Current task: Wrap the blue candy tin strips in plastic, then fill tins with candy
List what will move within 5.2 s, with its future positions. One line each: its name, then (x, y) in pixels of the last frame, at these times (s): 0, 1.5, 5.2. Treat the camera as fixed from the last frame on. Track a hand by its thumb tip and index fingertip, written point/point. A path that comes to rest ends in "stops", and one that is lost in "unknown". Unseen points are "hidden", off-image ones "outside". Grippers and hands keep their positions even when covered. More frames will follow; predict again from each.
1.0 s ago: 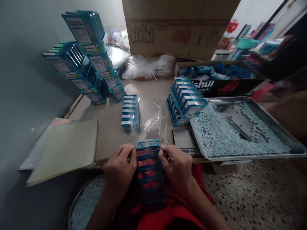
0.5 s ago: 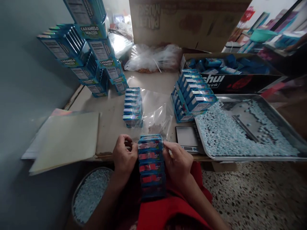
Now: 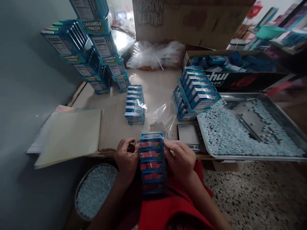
blue candy tin strip: (153, 164) (153, 158) (152, 176)
clear plastic sleeve: (157, 116) (149, 117) (157, 137)
right hand: (167, 147)/(163, 145) (165, 145)/(166, 145) (167, 161)/(165, 160)

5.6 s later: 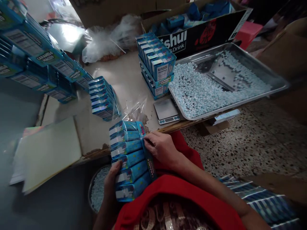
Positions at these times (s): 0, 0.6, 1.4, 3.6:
blue candy tin strip: (131, 160) (138, 152) (146, 151) (143, 146)
clear plastic sleeve: (129, 123) (134, 126) (136, 124) (143, 143)
left hand: (122, 161)/(122, 161) (128, 154)/(131, 148) (127, 150)/(127, 144) (129, 170)/(138, 170)
right hand: (145, 141)/(144, 143) (155, 141)/(156, 130) (153, 137)/(157, 136) (160, 169)/(170, 176)

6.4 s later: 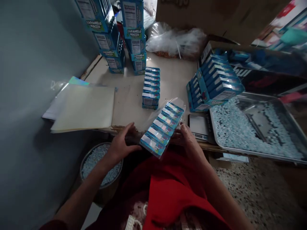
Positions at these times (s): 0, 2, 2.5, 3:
blue candy tin strip: (163, 129) outside outside hidden
clear plastic sleeve: (165, 127) outside outside hidden
right hand: (181, 124)/(175, 119) outside outside (214, 178)/(214, 170)

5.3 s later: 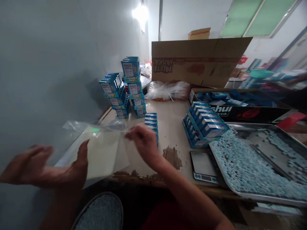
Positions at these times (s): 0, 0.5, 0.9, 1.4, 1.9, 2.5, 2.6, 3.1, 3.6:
blue candy tin strip: (152, 126) (151, 130) (161, 191) (160, 204) (160, 202) (160, 202) (160, 202) (160, 202) (161, 191)
clear plastic sleeve: (98, 137) (155, 111) (174, 146) (170, 147) (151, 134) (151, 137) (149, 138) (160, 145) (156, 142)
right hand: (134, 134)/(135, 138) (163, 122)/(163, 123) (176, 163)/(170, 167) (184, 137)/(183, 140) (159, 140)/(160, 144) (154, 148)/(155, 149) (155, 148)/(154, 149) (168, 163)/(166, 164) (170, 159)/(168, 161)

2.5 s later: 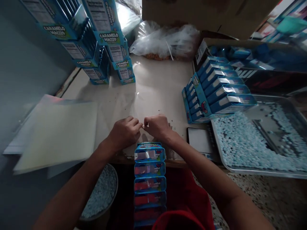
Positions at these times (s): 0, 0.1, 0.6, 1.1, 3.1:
clear plastic sleeve: (139, 112) (137, 113) (151, 121) (145, 121) (150, 141)
left hand: (137, 129)/(139, 128) (133, 125)/(135, 125) (136, 145)/(135, 143) (132, 145)/(134, 143) unknown
right hand: (143, 125)/(145, 126) (144, 125)/(144, 126) (160, 140)/(158, 142) (163, 143)/(160, 145) (171, 179)/(169, 185)

